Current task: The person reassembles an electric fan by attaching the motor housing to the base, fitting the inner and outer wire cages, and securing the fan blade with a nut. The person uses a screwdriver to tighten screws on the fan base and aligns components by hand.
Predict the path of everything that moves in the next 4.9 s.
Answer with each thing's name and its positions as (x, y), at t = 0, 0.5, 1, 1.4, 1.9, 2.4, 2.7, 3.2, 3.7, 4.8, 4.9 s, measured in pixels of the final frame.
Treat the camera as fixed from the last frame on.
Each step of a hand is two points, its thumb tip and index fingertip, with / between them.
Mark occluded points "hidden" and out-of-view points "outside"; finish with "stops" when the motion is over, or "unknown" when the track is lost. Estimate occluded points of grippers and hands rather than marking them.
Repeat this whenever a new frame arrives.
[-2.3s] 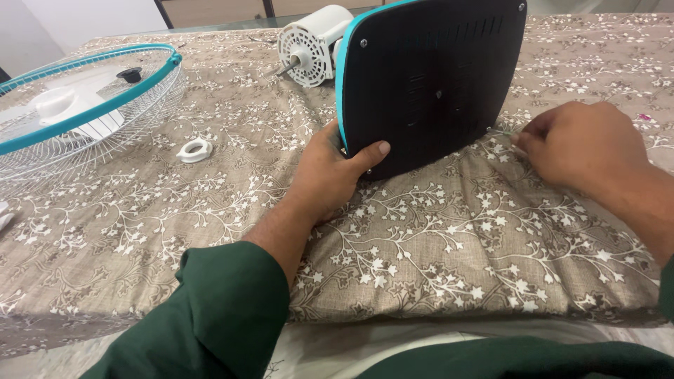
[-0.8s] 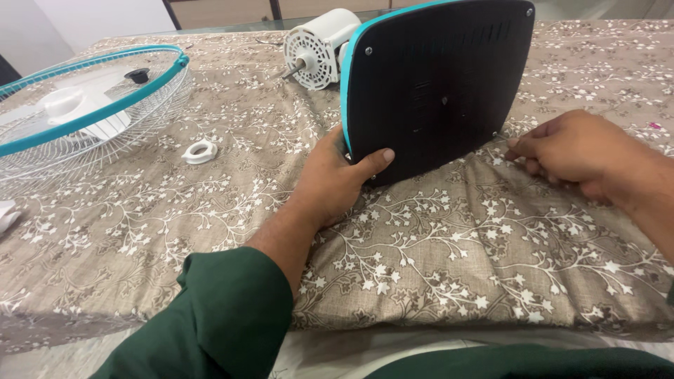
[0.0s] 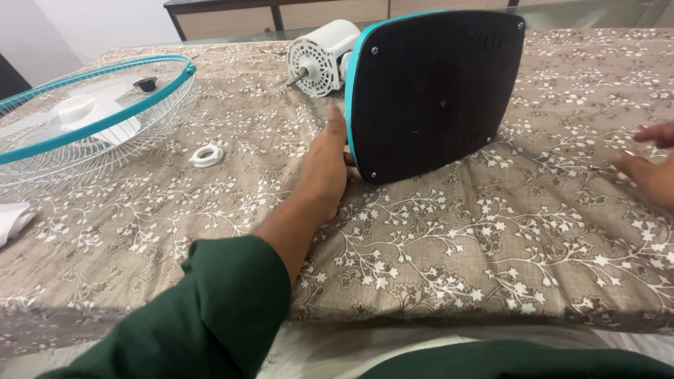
teal fan body with white motor: (411, 87) (420, 84) (425, 81) (439, 77) (426, 72) (457, 67) (453, 80) (447, 80) (450, 83) (458, 75) (458, 76)
left hand: (332, 106)/(367, 130) (300, 86)/(297, 91) (303, 49)/(303, 77) (306, 56)/(309, 62) (277, 67)/(282, 77) (297, 29)/(284, 48) outside/(291, 14) (303, 32)/outside (304, 52)/(289, 3) (338, 77)/(297, 32) (337, 80)/(293, 42)
right hand: (613, 151)/(643, 131) (453, 138)/(524, 76) (432, 187)/(501, 95) (416, 189)/(524, 85) (469, 135)/(506, 40) outside outside (527, 49)/(556, 26) (529, 68)/(561, 40) (562, 51)/(589, 25) (563, 49)/(592, 22)

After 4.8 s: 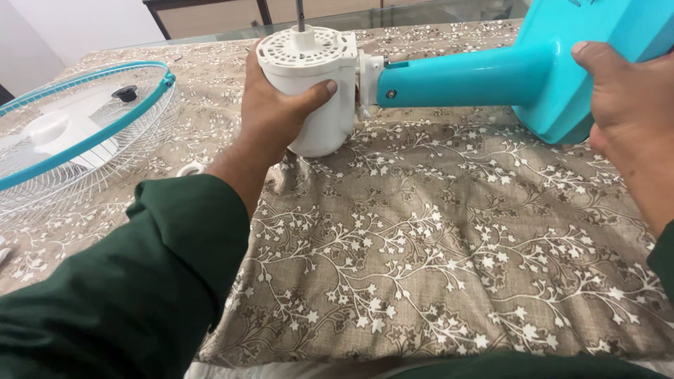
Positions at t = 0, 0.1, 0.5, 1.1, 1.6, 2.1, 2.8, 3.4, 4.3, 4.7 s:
teal fan body with white motor: (463, 79) (463, 80) (457, 78) (439, 83) (440, 86) (442, 85) (445, 87) (444, 89) stops
left hand: (331, 87)/(283, 39) (330, 89)/(280, 50) (332, 92)/(274, 48) (330, 99)/(271, 56) (330, 101)/(269, 54) (331, 102)/(266, 55) (336, 102)/(272, 53) stops
right hand: (579, 45)/(607, 15) (579, 44)/(612, 12) (565, 51)/(589, 26) (402, 60)/(406, 70) (414, 63)/(400, 65) (410, 62)/(394, 59) (403, 59)/(408, 76) (403, 57)/(404, 74) (404, 60)/(396, 77) (402, 63)/(394, 79)

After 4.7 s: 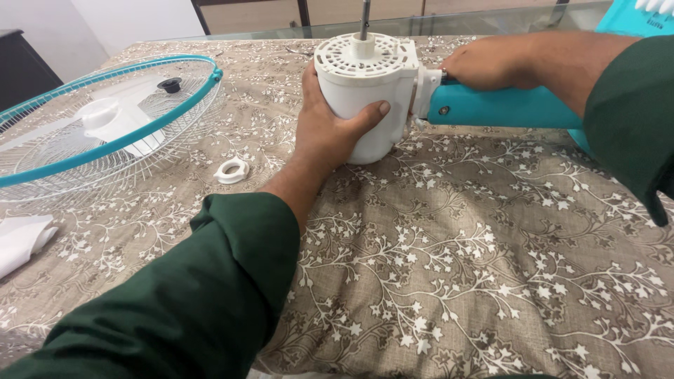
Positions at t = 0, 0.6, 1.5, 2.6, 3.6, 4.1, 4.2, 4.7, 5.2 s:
teal-rimmed wire cage with fan blade: (107, 125) (107, 125) (107, 125) (65, 112) (314, 62) (308, 81) stops
white wire cage: (118, 168) (118, 168) (118, 168) (118, 168) (118, 168) (118, 168) (102, 151) outside outside
left hand: (382, 109)/(320, 52) (386, 101)/(311, 44) (77, 161)/(74, 212) outside (272, 70)/(272, 80) (137, 150)/(169, 165) (128, 164)/(144, 174) (24, 163)/(63, 164) outside
right hand: (450, 72)/(438, 87) (448, 47)/(446, 36) (323, 245)/(324, 224) (325, 244)/(331, 227) (328, 232)/(338, 222) (295, 236)/(303, 223) (289, 241)/(296, 227) (291, 178)/(297, 153) outside

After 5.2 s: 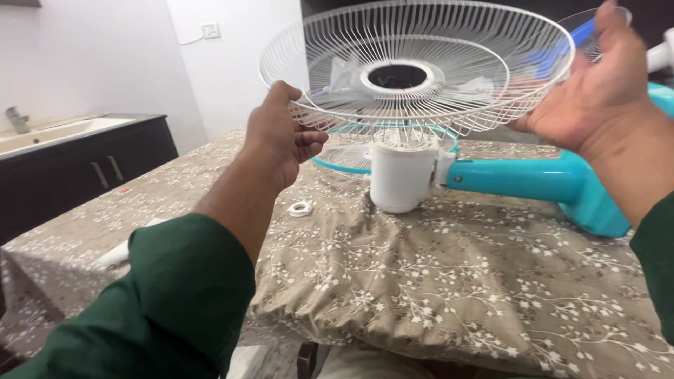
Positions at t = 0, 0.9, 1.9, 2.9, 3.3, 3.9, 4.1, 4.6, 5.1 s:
white wire cage: (398, 77) (410, 137) stops
left hand: (294, 91)/(310, 106) (308, 137)/(319, 156) (316, 135)/(324, 156) (291, 127)/(288, 150) (295, 127)/(297, 146) (294, 119)/(306, 131) (292, 116)/(306, 128) (297, 117)/(310, 128) (296, 118)/(304, 133)
right hand: (612, 4)/(540, 28) (535, 109)/(510, 115) (547, 111)/(515, 114) (539, 115)/(513, 118) (541, 111)/(505, 115) (540, 111)/(513, 115) (544, 110)/(517, 112) (545, 109)/(513, 113) (539, 113)/(553, 121)

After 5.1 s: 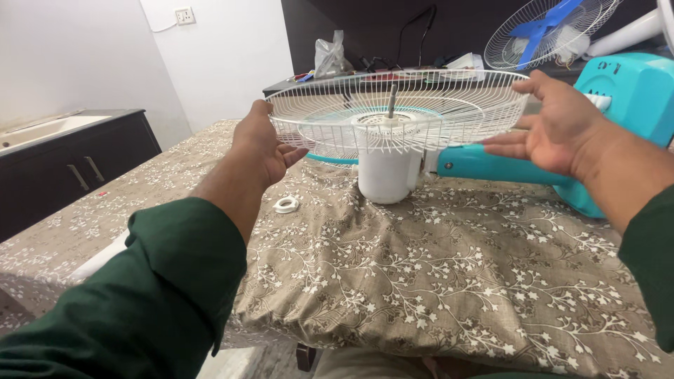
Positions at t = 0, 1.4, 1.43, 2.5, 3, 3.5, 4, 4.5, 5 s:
white wire cage: (386, 119) (392, 119) (392, 119) (384, 121) (390, 120) (383, 114) (385, 122) (389, 93) (388, 72)
left hand: (266, 105)/(277, 121) (267, 98)/(281, 116) (267, 97)/(281, 116) (257, 124)/(267, 122) (266, 110)/(259, 93) (265, 135)/(268, 149) (280, 139)/(290, 133) (290, 133)/(291, 119) (303, 125)/(313, 124)
right hand: (522, 84)/(536, 92) (525, 114)/(527, 104) (526, 115)/(527, 105) (514, 108)/(518, 93) (523, 126)/(523, 110) (524, 118)/(550, 89) (534, 95)/(476, 104) (546, 109)/(458, 99) (482, 151)/(461, 145)

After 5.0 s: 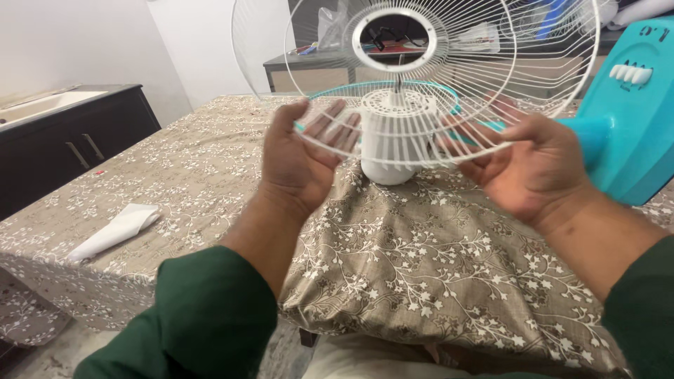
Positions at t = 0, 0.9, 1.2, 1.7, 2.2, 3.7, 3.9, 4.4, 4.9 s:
white wire cage: (394, 40) (399, 108) (400, 95) (392, 95) (390, 103) (390, 101) (388, 102) (389, 103) (394, 103)
left hand: (302, 100)/(313, 99) (256, 102)/(288, 104) (266, 106)/(291, 97) (277, 99)/(302, 100) (263, 92)/(291, 105) (262, 84)/(292, 101) (265, 85)/(297, 97) (268, 87)/(298, 91) (272, 82)/(298, 98)
right hand: (495, 128)/(471, 121) (569, 162)/(509, 140) (583, 109)/(510, 116) (518, 99)/(496, 101) (519, 102)/(524, 105) (519, 80)/(518, 100) (505, 110)/(600, 65) (421, 116)/(419, 85) (423, 127)/(425, 97)

